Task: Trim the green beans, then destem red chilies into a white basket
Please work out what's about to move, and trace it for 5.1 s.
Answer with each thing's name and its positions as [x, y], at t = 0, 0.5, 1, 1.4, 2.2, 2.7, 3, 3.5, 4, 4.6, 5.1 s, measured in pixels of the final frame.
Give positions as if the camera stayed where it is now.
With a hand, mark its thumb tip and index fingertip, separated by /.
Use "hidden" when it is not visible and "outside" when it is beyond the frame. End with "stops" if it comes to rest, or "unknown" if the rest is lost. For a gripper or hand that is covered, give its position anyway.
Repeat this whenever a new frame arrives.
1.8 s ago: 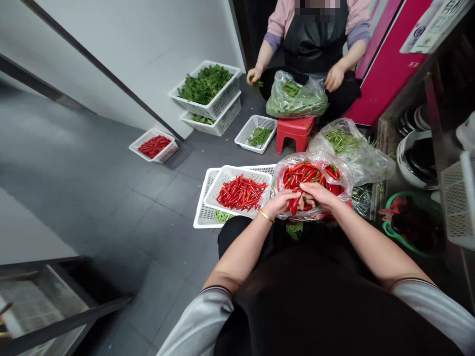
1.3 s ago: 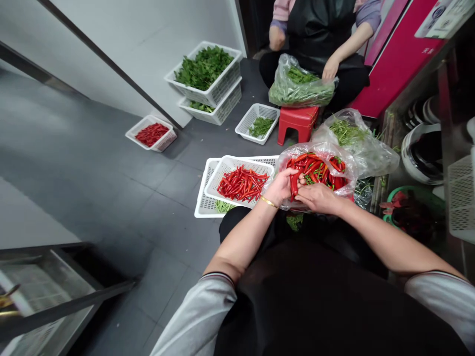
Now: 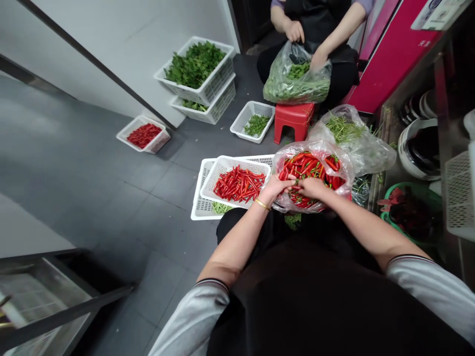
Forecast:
handful of red chilies: [285, 177] [288, 189] [282, 190] [284, 186] [281, 187] [291, 183] [289, 192] [283, 190] [284, 190] [287, 201] [276, 188]
left hand: [298, 182]/[295, 179] [299, 181]/[294, 177] [297, 179]/[291, 180] [299, 183]/[295, 178] [295, 180]/[289, 179] [303, 189]/[299, 182] [304, 192]/[300, 188] [297, 186]/[293, 179] [296, 185]/[295, 183] [302, 201]/[301, 191] [289, 185]/[287, 182]
right hand: [299, 191]/[300, 189] [296, 183]/[301, 190] [300, 185]/[306, 183] [303, 178]/[304, 177] [305, 192]/[303, 192] [301, 172]/[309, 174] [303, 177]/[310, 180] [296, 201]/[294, 199] [309, 172]/[317, 173] [302, 178]/[311, 192] [310, 182]/[309, 181]

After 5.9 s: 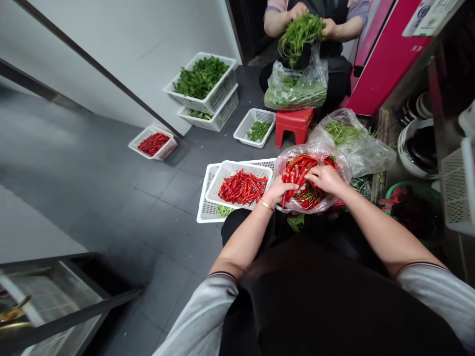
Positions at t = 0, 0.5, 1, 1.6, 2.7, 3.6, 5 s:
left hand: [301, 187]/[298, 180] [293, 179]/[295, 177] [242, 169]/[234, 162] [294, 180]/[293, 180] [302, 190]/[300, 190] [292, 186]/[288, 191] [308, 203]/[305, 204]
right hand: [304, 175]/[308, 181] [302, 165]/[305, 171] [307, 174]/[312, 174] [306, 180]/[312, 180] [294, 181]/[291, 178] [295, 181]/[294, 177] [305, 188]/[309, 191]

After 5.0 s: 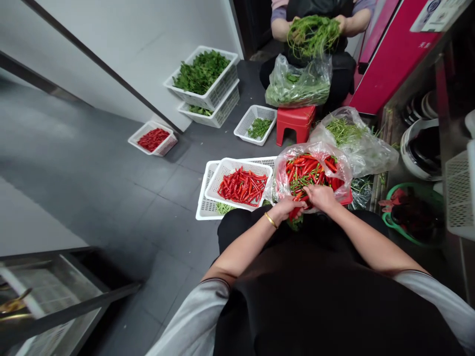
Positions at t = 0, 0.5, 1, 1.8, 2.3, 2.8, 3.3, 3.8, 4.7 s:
handful of red chilies: [297, 207] [291, 197] [293, 204] [292, 200] [290, 202] [293, 201] [284, 186] [294, 201] [291, 201]
left hand: [307, 203]/[304, 205] [296, 185]/[295, 186] [304, 196]/[303, 194] [304, 196]/[300, 192] [305, 201]/[299, 199] [306, 197]/[302, 193] [296, 189]/[290, 179] [306, 196]/[298, 194] [301, 197]/[296, 193]
right hand: [305, 188]/[309, 192] [302, 190]/[300, 186] [305, 182]/[307, 197] [300, 198]/[301, 204] [308, 179]/[305, 174] [305, 183]/[304, 184] [299, 169]/[303, 176] [312, 175]/[320, 174] [319, 179]/[326, 171]

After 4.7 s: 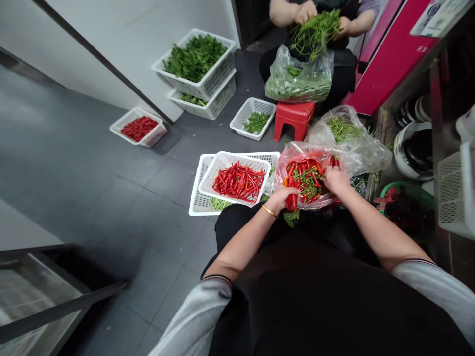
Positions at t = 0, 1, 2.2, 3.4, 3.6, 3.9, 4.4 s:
left hand: [303, 193]/[297, 189] [303, 191]/[300, 182] [237, 160]/[226, 154] [307, 184]/[307, 183] [311, 186]/[309, 190] [299, 192]/[296, 195] [294, 194]/[294, 197]
right hand: [319, 176]/[326, 168] [301, 177]/[307, 183] [307, 201]/[304, 194] [310, 174]/[312, 180] [307, 175]/[308, 178] [306, 192]/[302, 190] [306, 199]/[302, 196]

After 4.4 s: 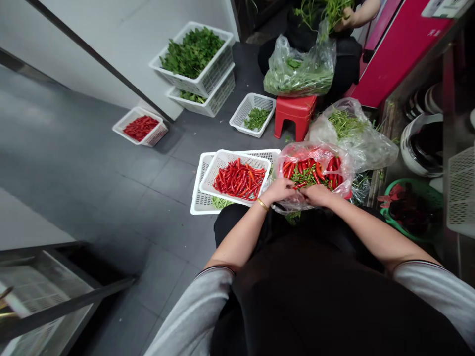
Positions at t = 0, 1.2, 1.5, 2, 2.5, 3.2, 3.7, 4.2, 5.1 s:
handful of red chilies: [296, 186] [291, 184] [293, 191] [288, 185] [292, 191] [287, 192] [288, 196] [270, 187] [280, 190]
left hand: [293, 193]/[294, 196] [296, 174]/[296, 180] [301, 186]/[297, 188] [300, 182]/[293, 186] [292, 185]/[294, 185] [301, 183]/[296, 192] [302, 189]/[296, 193] [286, 179]/[276, 183] [292, 184]/[285, 185]
right hand: [306, 198]/[303, 195] [295, 191]/[289, 184] [309, 177]/[308, 187] [295, 172]/[300, 180] [306, 176]/[311, 192] [297, 193]/[299, 190] [298, 179]/[304, 187] [285, 192]/[287, 189] [303, 187]/[304, 188]

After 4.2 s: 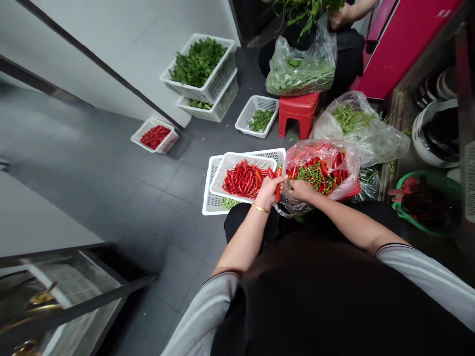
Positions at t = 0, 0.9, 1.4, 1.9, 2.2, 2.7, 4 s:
handful of red chilies: [276, 184] [286, 186] [278, 204] [281, 196] [294, 181] [302, 194] [294, 195]
left hand: [292, 175]/[282, 180] [297, 180]/[290, 182] [284, 204]/[284, 198] [289, 195]/[287, 190] [308, 187]/[303, 178] [306, 202]/[306, 198] [295, 208]/[299, 202]
right hand: [291, 188]/[293, 186] [309, 183]/[310, 184] [308, 189]/[308, 188] [305, 190]/[307, 189] [304, 172]/[306, 180] [303, 179]/[315, 191] [300, 185]/[308, 196]

